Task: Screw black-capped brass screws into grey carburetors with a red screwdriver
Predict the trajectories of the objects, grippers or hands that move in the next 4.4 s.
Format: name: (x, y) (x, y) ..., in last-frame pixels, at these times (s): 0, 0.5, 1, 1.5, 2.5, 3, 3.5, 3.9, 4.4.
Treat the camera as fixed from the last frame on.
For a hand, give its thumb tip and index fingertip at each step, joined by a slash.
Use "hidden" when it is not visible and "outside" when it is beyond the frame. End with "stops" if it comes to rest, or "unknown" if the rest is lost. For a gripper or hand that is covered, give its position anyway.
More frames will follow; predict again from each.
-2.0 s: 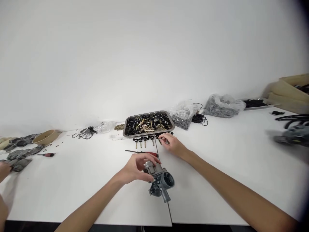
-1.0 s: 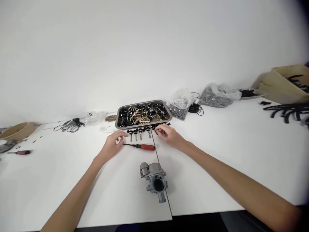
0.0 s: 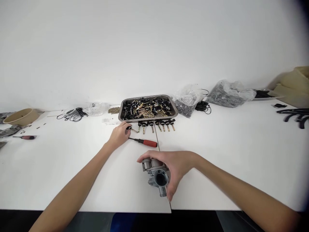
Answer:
grey carburetor: (158, 175) (155, 163) (152, 161) (150, 160) (150, 160) (150, 159) (153, 161) stops
black-capped brass screw: (131, 129) (131, 129) (122, 128) (129, 163) (142, 164) (146, 163) (146, 161) (143, 162) (143, 162)
left hand: (129, 130)/(132, 126) (129, 130)/(132, 126) (123, 131)/(125, 127) (129, 163)/(130, 158) (137, 159)/(141, 150) (144, 157)/(150, 151) (138, 164)/(151, 155) (138, 164)/(153, 156) (136, 165)/(138, 162)
right hand: (170, 197)/(140, 161) (158, 182)/(141, 153) (157, 179)/(140, 151) (156, 179)/(140, 151) (156, 181)/(140, 149) (157, 180)/(141, 145) (158, 179)/(140, 145) (157, 178)/(140, 145) (156, 177)/(140, 145)

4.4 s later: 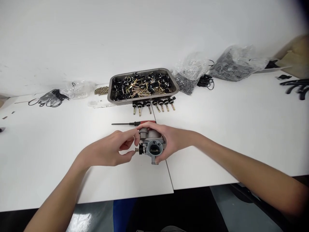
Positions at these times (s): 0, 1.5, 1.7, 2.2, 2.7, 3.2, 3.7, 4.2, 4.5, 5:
red screwdriver: (140, 123) (140, 123) (140, 123) (140, 123) (140, 123) (140, 123) (140, 123) (140, 123) (140, 123) (110, 116)
left hand: (133, 152)/(135, 148) (137, 151)/(131, 152) (139, 150)/(132, 152) (142, 150)/(135, 151) (135, 149)/(134, 153) (139, 149)/(137, 153) (140, 150)/(137, 153) (137, 148)/(135, 152) (129, 124)/(131, 121) unknown
right hand: (157, 163)/(137, 129) (157, 163)/(137, 129) (157, 163)/(137, 129) (158, 163)/(137, 129) (159, 164)/(137, 129) (158, 163)/(137, 128) (158, 164)/(137, 129) (158, 164)/(136, 128) (167, 151)/(142, 120) (183, 88)/(173, 95)

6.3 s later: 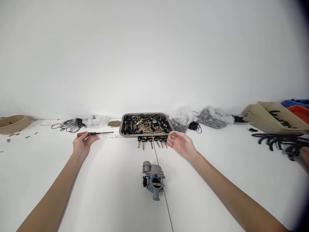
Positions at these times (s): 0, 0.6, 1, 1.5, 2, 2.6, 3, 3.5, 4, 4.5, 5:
right hand: (175, 131)/(170, 135) (153, 130)/(153, 129) (151, 128)/(153, 128) (157, 128)/(156, 130) (148, 131)/(149, 131) (150, 131)/(151, 129) (149, 132)/(150, 130) (149, 131)/(149, 129) (155, 133)/(153, 134) (155, 132)/(154, 132) (153, 125)/(151, 126)

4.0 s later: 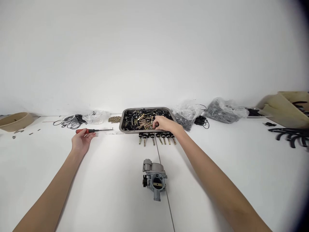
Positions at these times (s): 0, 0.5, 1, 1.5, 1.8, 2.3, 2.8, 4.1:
small brass disc: hidden hidden (153, 122) (151, 127) (151, 132) (148, 139) (144, 148) hidden
right hand: (156, 129)/(154, 130) (156, 128)/(156, 128) (154, 121)/(152, 121) (152, 125)/(149, 125) (151, 131)/(147, 131) (146, 145)/(141, 145) (146, 148)/(143, 148) (163, 176)/(155, 183)

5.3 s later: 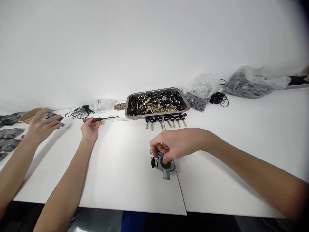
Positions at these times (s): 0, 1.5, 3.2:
red screwdriver: (96, 119) (118, 123) (118, 123)
left hand: (94, 119)/(94, 119) (114, 120)/(113, 120) (114, 119)/(116, 119)
right hand: (166, 163)/(159, 158) (143, 138)/(146, 138) (144, 140)/(147, 140)

